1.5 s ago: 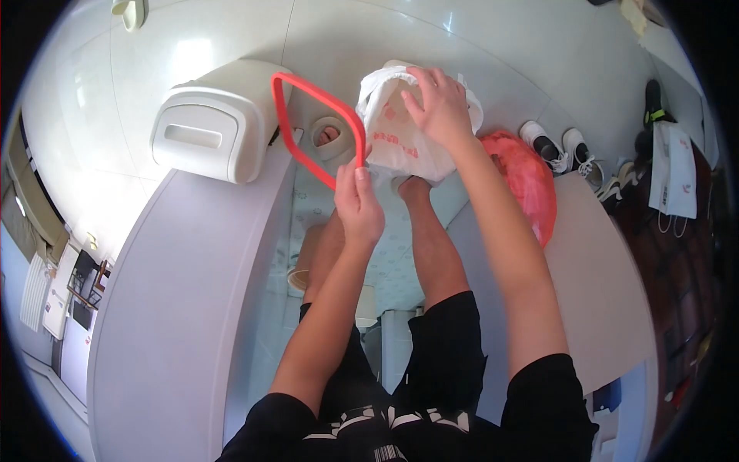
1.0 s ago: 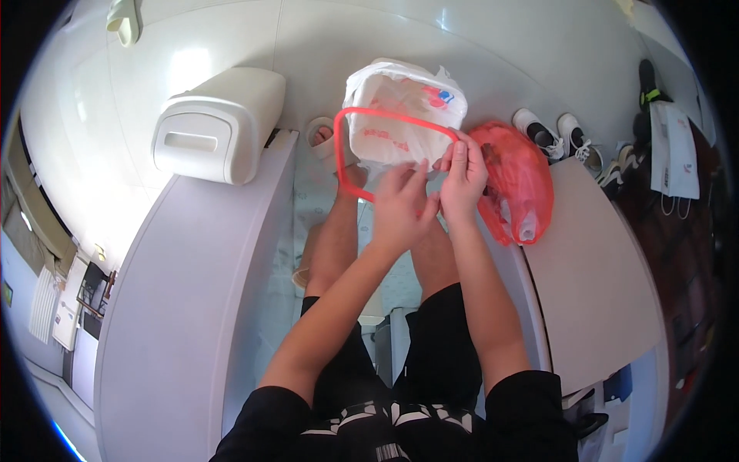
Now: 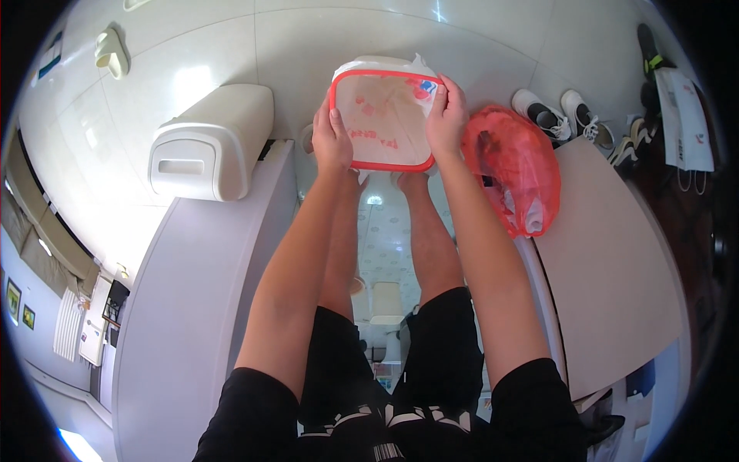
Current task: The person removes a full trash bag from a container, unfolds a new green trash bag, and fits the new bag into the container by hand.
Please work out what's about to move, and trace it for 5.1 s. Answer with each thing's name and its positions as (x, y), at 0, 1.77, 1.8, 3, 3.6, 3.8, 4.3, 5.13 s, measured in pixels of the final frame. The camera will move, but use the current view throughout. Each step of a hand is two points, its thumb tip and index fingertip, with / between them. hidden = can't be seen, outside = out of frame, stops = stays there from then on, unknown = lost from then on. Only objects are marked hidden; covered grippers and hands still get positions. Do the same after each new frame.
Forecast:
red bin rim ring: (387, 120) (397, 93) (396, 93) (426, 86) (411, 101) (397, 93) (401, 97) (454, 102)
bin lined with white plastic bag: (387, 117) (408, 116) (406, 116) (411, 105) (403, 109) (390, 109) (394, 110) (452, 108)
left hand: (334, 108)/(330, 95) (335, 82)/(342, 90) (333, 82)/(340, 89) (387, 48)/(379, 67) (327, 117)/(344, 119) (327, 105)/(319, 99) (375, 55)/(364, 66) (409, 142)/(398, 134)
right hand: (444, 87)/(442, 76) (358, 55)/(369, 59) (354, 52)/(365, 57) (456, 64)/(457, 75) (331, 54)/(342, 52) (375, 56)/(380, 48) (425, 65)/(432, 75) (396, 62)/(404, 63)

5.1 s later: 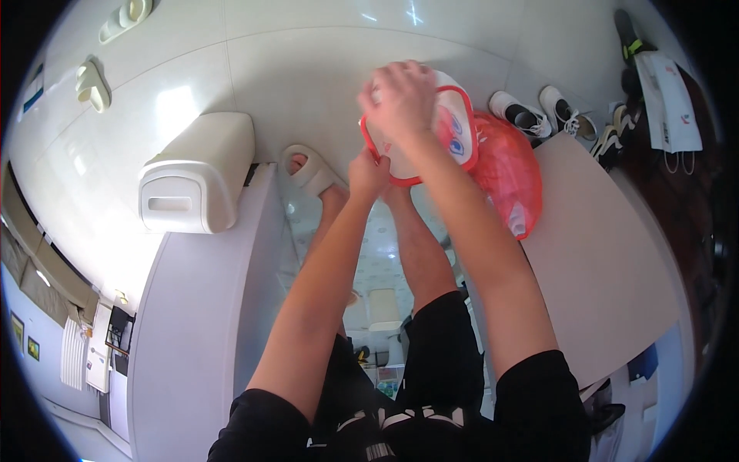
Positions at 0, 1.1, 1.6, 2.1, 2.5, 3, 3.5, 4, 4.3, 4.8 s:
red bin rim ring: (420, 134) (289, 85) (151, 117) (141, 143) (133, 157) (138, 154) (138, 154) hidden hidden hidden
bin lined with white plastic bag: (425, 129) (292, 84) (160, 111) (153, 132) (141, 148) (153, 144) (153, 144) hidden hidden hidden
white lidded trash can: (194, 177) (194, 177) (194, 177) (158, 196) (143, 199) (133, 217) (133, 217) hidden hidden hidden
left hand: (390, 158)/(378, 150) (287, 110)/(288, 120) (249, 178)/(203, 170) (188, 191)/(172, 179) (172, 188)/(153, 178) (249, 236)/(287, 236) outside unknown
right hand: (369, 83)/(377, 83) (398, 84)/(428, 74) (240, 85)/(251, 76) (246, 90)/(255, 81) (221, 121)/(236, 110) (437, 192)/(428, 202) (596, 270)/(574, 283) (605, 349)/(585, 357) (531, 403)/(518, 399) (378, 412)/(380, 402)

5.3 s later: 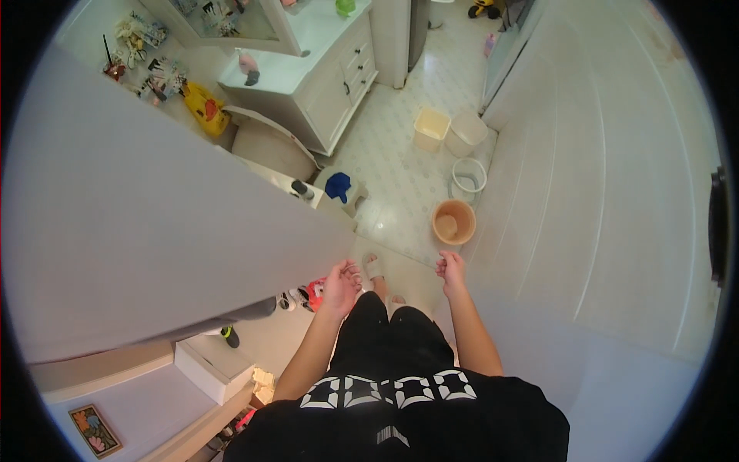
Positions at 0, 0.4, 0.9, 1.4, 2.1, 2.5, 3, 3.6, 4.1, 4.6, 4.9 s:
roll of green trash bags: (345, 6) (345, 6) (345, 6) (345, 6) (347, 6) (349, 4) outside (451, 29) (462, 29) (452, 18) (443, 18)
left hand: (344, 263)/(353, 262) (357, 192)/(367, 193) (373, 126)/(374, 125) (360, 36)/(350, 28) (352, 12)/(343, 6) (354, 8)/(344, 2) outside (446, 30)/(449, 31) (465, 29)/(467, 35) (446, 9)/(462, 24) (441, 9)/(454, 24)
right hand: (443, 251)/(441, 253) (426, 192)/(426, 195) (412, 120)/(411, 124) (429, 78)/(425, 81) (427, 63)/(423, 66) (435, 67)/(432, 70) (433, 42)/(430, 47) (465, 32)/(460, 33) (486, 34)/(480, 35) (501, 37)/(495, 37) (510, 46)/(505, 47)

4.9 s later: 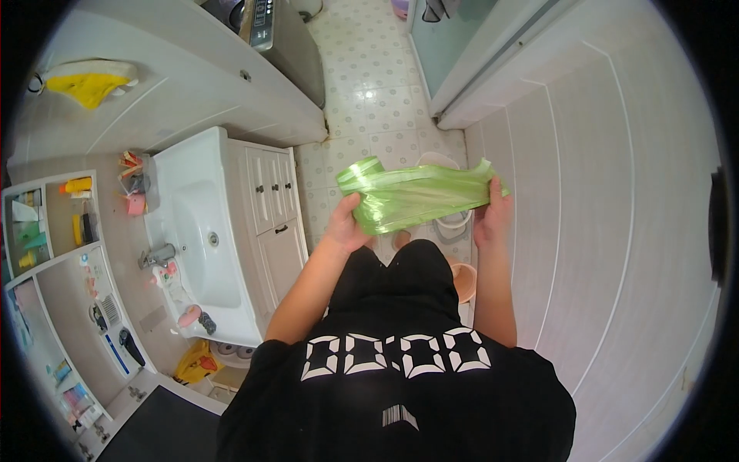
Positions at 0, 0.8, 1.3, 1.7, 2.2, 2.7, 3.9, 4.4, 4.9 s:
roll of green trash bags: (364, 194) (370, 211) (373, 195) (372, 199) (362, 216) (356, 229) (339, 219) (333, 209) (338, 250)
left hand: (350, 190)/(385, 176) (356, 199)/(379, 191) (390, 200)/(370, 160) (385, 198)/(382, 164) (356, 201)/(384, 173) (343, 215)/(376, 186) (354, 209)/(357, 174) (363, 209)/(349, 172) (355, 248)/(373, 207)
right hand: (498, 176)/(488, 175) (395, 219)/(400, 173) (377, 208)/(387, 164) (399, 214)/(397, 164) (392, 209)/(380, 225) (383, 223)/(385, 246) (372, 223)/(379, 232) (370, 262)/(384, 248) (373, 275)/(411, 272)

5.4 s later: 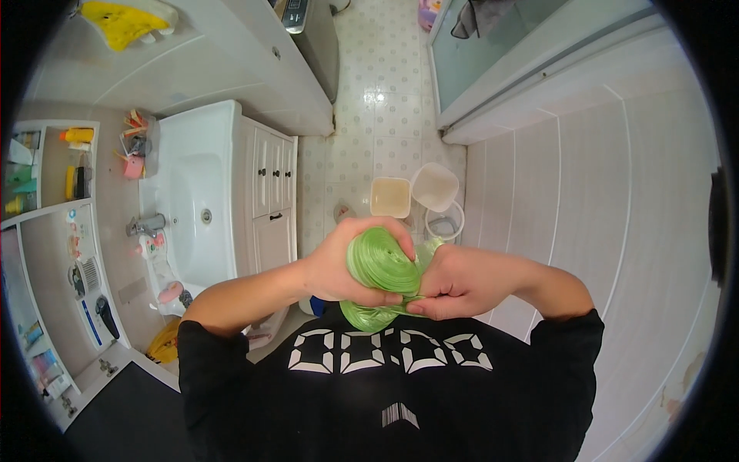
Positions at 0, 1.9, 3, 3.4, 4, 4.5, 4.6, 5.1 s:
roll of green trash bags: (380, 271) (380, 290) (330, 344) (326, 198) (387, 158) (342, 177) (337, 193) (350, 193)
green trash bag: hidden hidden hidden (474, 213) (377, 215) (404, 209) (402, 213) (421, 211)
left hand: (393, 306)/(407, 255) (396, 293)/(404, 254) (382, 331)/(350, 315) (340, 192)/(331, 170) (333, 137)/(360, 103) (327, 173)/(352, 136) (304, 175)/(361, 138) (317, 178)/(366, 159)
right hand: (417, 311)/(450, 304) (408, 269)/(425, 266) (419, 324)/(451, 311) (456, 248)/(452, 196) (406, 157)/(407, 115) (430, 141)/(421, 139) (436, 138)/(425, 143) (480, 145)/(468, 142)

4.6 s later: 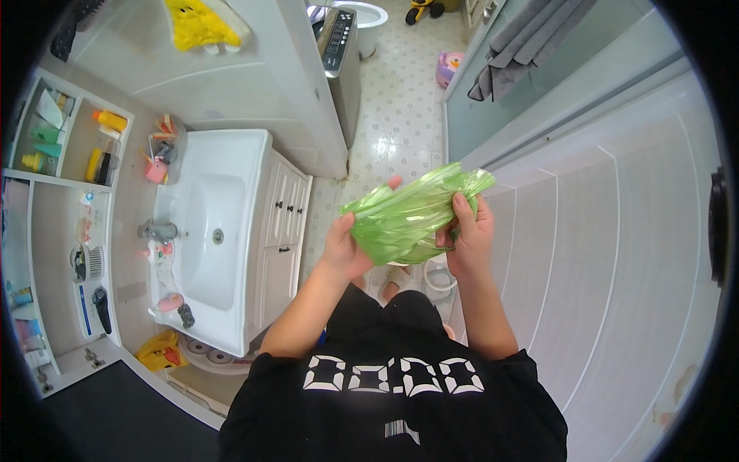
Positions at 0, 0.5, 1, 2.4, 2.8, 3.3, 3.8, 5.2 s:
roll of green trash bags: (375, 229) (381, 231) (375, 227) (394, 234) (400, 243) (393, 251) (387, 262) (332, 321)
green trash bag: (427, 252) (438, 253) (459, 258) (499, 275) (444, 234) (439, 240) (425, 307) (457, 311)
left hand: (353, 209)/(398, 185) (356, 214)/(396, 204) (345, 211)/(398, 205) (390, 233)/(406, 202) (395, 236)/(412, 205) (403, 245)/(400, 212) (398, 265)/(401, 233) (348, 349)/(352, 307)
right hand: (461, 191)/(452, 195) (493, 199)/(483, 196) (514, 213)/(507, 215) (558, 242)/(555, 246) (450, 223)/(436, 206) (419, 242)/(428, 218) (415, 272)/(409, 281) (465, 327)/(474, 323)

